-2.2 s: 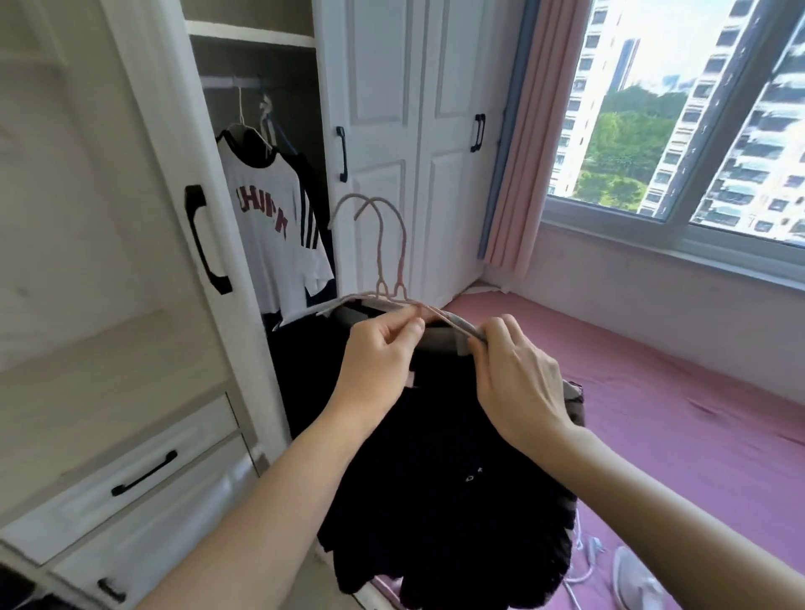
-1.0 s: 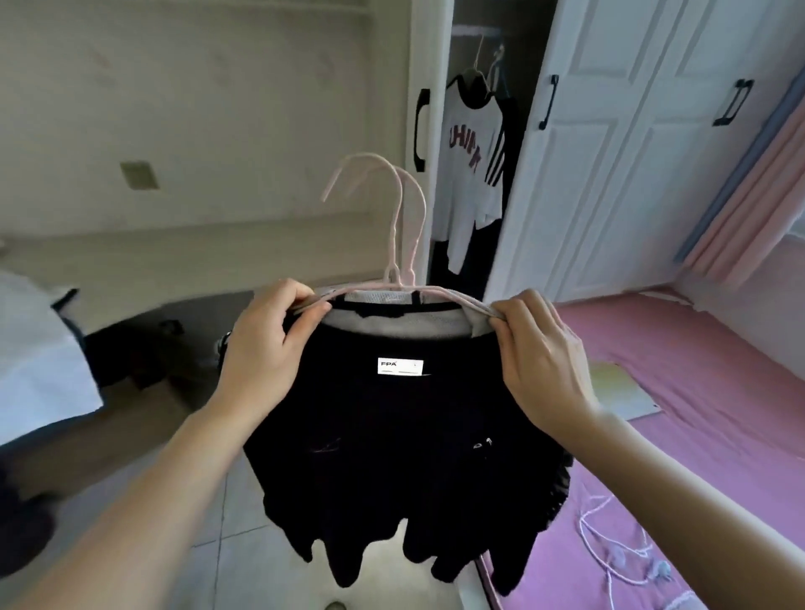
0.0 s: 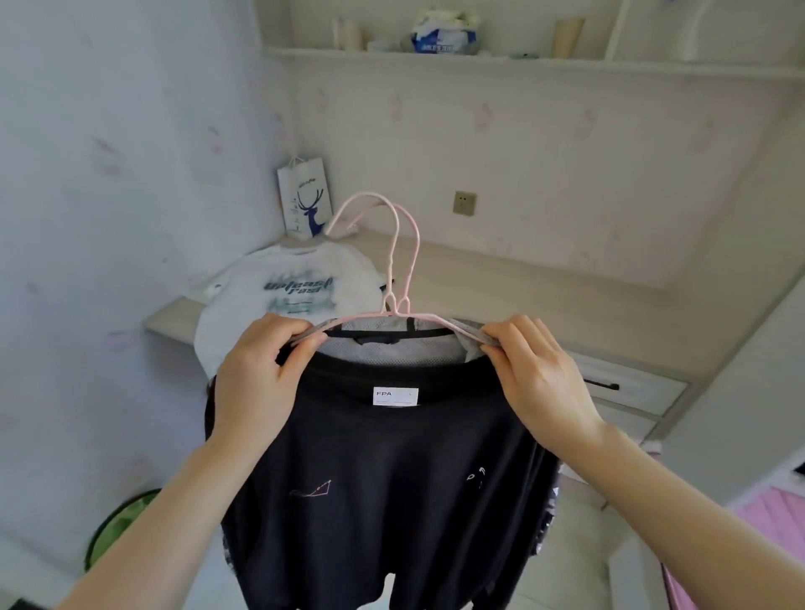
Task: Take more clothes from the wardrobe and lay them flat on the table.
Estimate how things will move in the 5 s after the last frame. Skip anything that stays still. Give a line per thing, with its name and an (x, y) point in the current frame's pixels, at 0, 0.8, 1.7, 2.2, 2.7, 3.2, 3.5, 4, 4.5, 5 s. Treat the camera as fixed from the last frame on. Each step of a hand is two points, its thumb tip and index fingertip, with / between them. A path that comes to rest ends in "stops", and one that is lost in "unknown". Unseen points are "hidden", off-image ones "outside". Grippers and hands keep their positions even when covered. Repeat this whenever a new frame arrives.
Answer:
black shirt bundle on pink hangers: (387, 472) (290, 275) (291, 184) (279, 189) (287, 219) (295, 248) (294, 253) (291, 243) (290, 234) (298, 252)
left hand: (319, 335)/(313, 337) (232, 209)/(220, 228) (246, 131)/(243, 144) (252, 154)/(248, 167) (264, 202)/(257, 210) (267, 238)/(262, 246) (252, 257)/(250, 259) (246, 245)/(247, 246) (244, 227)/(244, 226) (246, 262)/(249, 258)
right hand: (492, 340)/(492, 337) (360, 216)/(360, 211) (331, 132)/(331, 137) (314, 151)/(319, 158) (315, 200)/(318, 203) (320, 238)/(323, 240) (321, 240)/(328, 245) (332, 236)/(333, 237) (330, 219)/(331, 220) (331, 243)/(333, 243)

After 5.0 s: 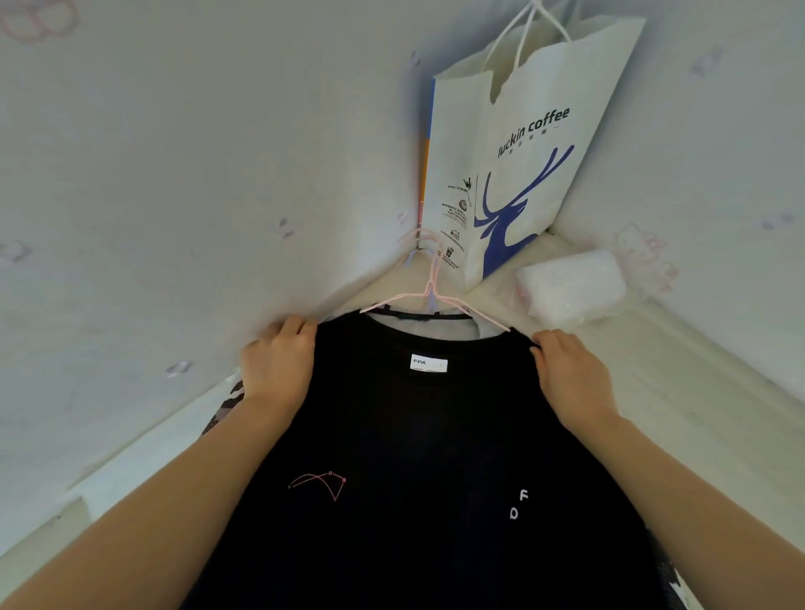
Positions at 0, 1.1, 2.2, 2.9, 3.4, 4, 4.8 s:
black shirt bundle on pink hangers: (421, 472) outside outside outside outside hidden hidden
left hand: (287, 366)/(300, 350) (325, 477)/(329, 428) outside unknown
right hand: (536, 353)/(541, 352) (548, 549)/(547, 479) outside unknown

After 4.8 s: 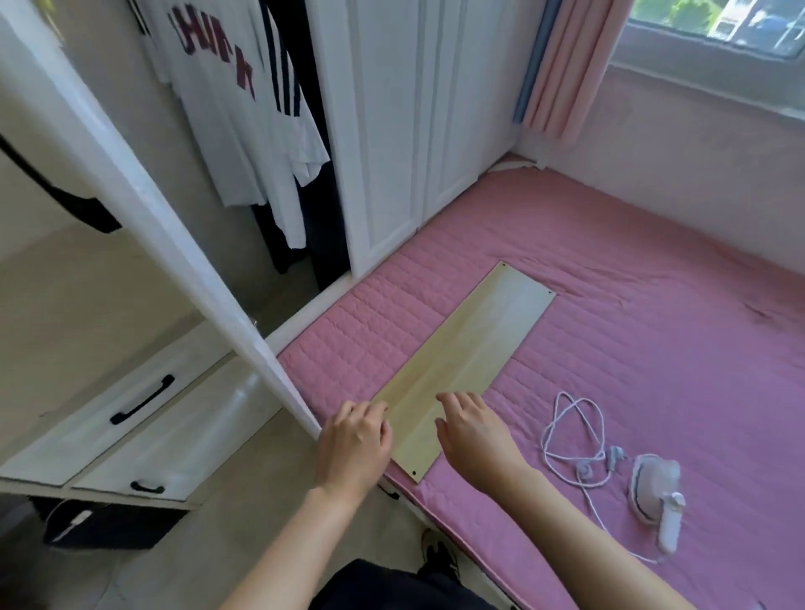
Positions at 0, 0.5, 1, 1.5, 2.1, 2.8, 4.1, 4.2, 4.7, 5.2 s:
white lettered T-shirt and black garment on hangers: (245, 94) (245, 94) (245, 94) (245, 94) (245, 94) (248, 75) (236, 36) (234, 36) (263, 102) (298, 140)
left hand: (384, 422)/(386, 409) (385, 332)/(381, 320) (332, 179)/(327, 171) (271, 43)/(266, 49) outside outside outside outside outside outside
right hand: (440, 414)/(438, 391) (449, 316)/(441, 305) (397, 184)/(388, 165) (333, 57)/(329, 51) outside outside outside outside outside outside

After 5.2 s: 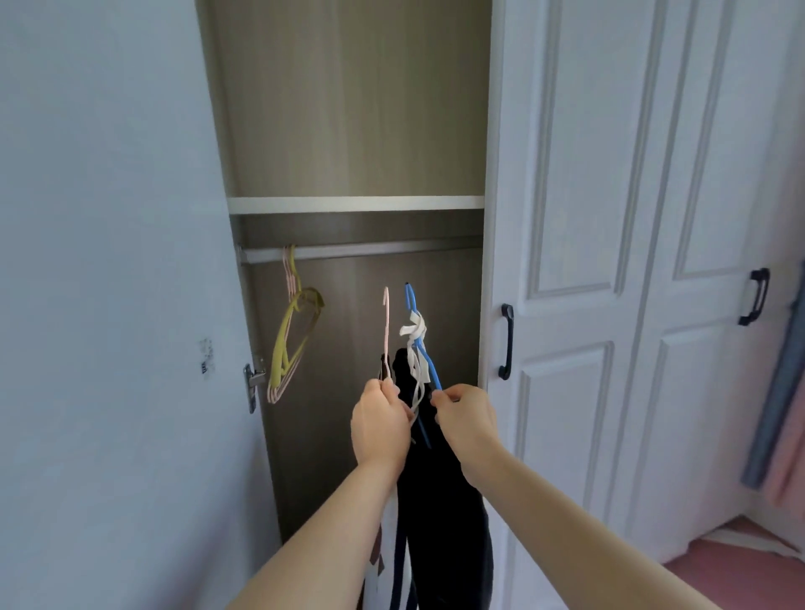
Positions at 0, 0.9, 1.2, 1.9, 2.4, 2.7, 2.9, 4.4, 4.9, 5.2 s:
left hand: (383, 382)/(398, 393) outside outside unknown
right hand: (437, 390)/(431, 401) outside unknown

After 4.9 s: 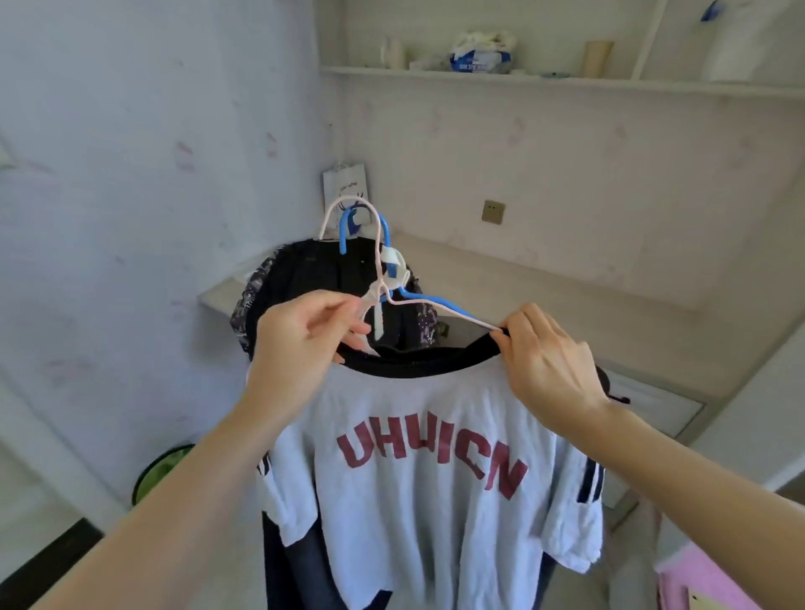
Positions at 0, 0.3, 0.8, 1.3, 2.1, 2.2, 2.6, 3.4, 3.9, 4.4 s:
white lettered T-shirt and black garment on hangers: (421, 478) (366, 418) (347, 345) (360, 268) (333, 207) (327, 202) (323, 199) (331, 237) (336, 255) (336, 256)
left hand: (351, 302)/(362, 299) (294, 318)/(292, 302) (301, 279)/(280, 294) (304, 211)/(287, 220) (286, 147)/(282, 147) (284, 143)/(280, 145) (290, 147)/(286, 154) (305, 219)/(298, 225) (308, 242)/(302, 246) (292, 252)/(287, 251)
right hand: (502, 326)/(516, 346) (443, 301)/(459, 318) (417, 280)/(421, 283) (418, 224)/(403, 199) (380, 158)/(364, 138) (374, 155)/(359, 134) (362, 156)/(353, 143) (359, 223)/(351, 213) (358, 245)/(357, 243) (367, 242)/(369, 240)

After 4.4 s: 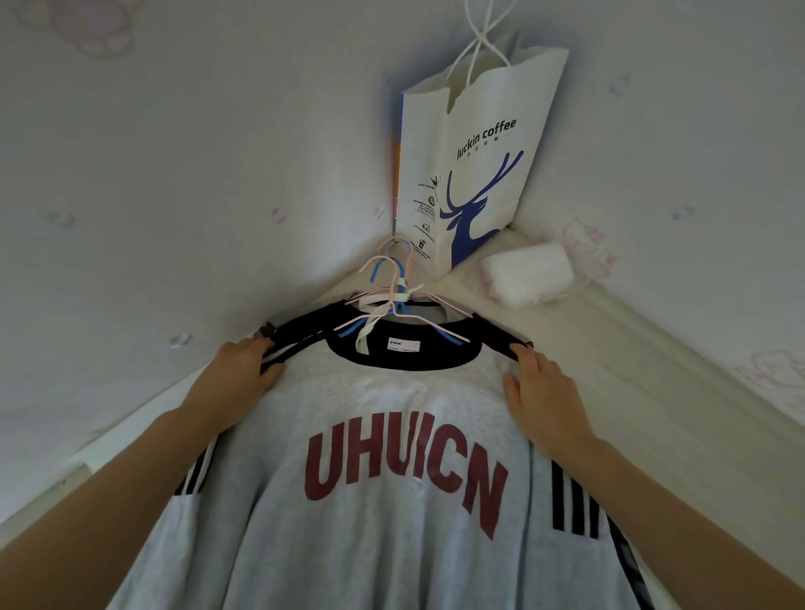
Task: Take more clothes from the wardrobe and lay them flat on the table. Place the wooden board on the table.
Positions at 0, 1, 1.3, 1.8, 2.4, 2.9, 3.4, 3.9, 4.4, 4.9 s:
white lettered T-shirt and black garment on hangers: (396, 491) (405, 438) (407, 435) (406, 440) (400, 483) outside outside stops
left hand: (278, 366)/(269, 342) (275, 316)/(282, 294) (295, 318)/(293, 307) (307, 322)/(294, 300) (325, 387)/(312, 351) outside/(335, 561) outside unknown
right hand: (508, 371)/(514, 347) (522, 312)/(525, 302) (507, 312)/(509, 307) (506, 316)/(508, 304) (512, 401)/(521, 366) outside outside unknown

